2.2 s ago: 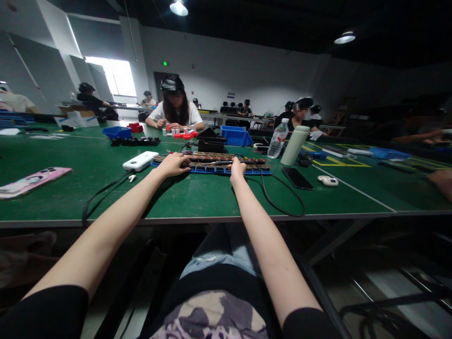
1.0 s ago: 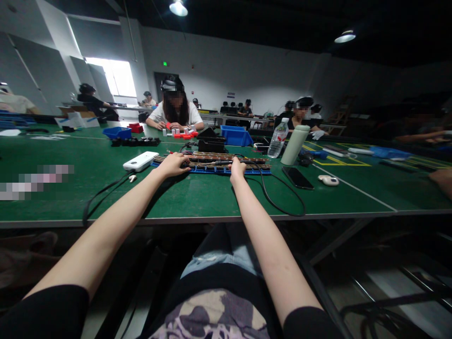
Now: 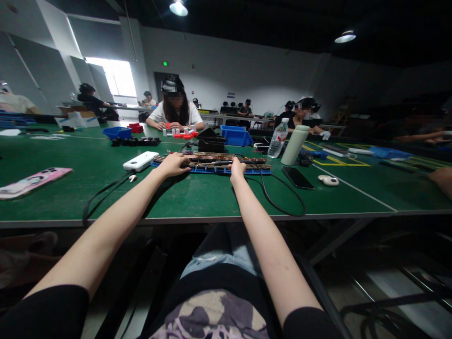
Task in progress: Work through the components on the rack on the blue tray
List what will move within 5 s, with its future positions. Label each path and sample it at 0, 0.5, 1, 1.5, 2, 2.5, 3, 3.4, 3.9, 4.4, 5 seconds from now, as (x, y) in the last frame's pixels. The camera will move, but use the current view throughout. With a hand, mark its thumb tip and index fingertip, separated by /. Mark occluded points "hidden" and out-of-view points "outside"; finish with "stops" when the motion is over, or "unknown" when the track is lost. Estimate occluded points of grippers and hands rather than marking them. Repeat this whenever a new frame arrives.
black corded pen-shaped tool: (230, 163) (230, 163) (230, 163) (230, 163) (230, 163) (230, 163) (230, 163) (230, 163) (230, 163) (230, 160) (239, 153)
right hand: (232, 159)/(231, 162) (232, 159)/(232, 162) (232, 159)/(232, 162) (232, 159)/(232, 161) (232, 159)/(233, 161) (232, 159)/(231, 162) (232, 159)/(231, 162) (232, 159)/(232, 161) (232, 159)/(232, 162) (234, 156)/(232, 159) (242, 149)/(241, 152)

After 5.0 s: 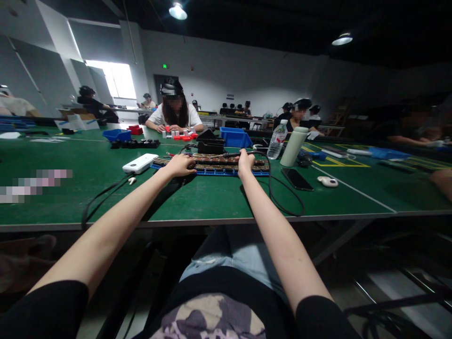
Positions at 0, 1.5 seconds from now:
left hand: (195, 171)/(193, 167) (205, 172)/(205, 168)

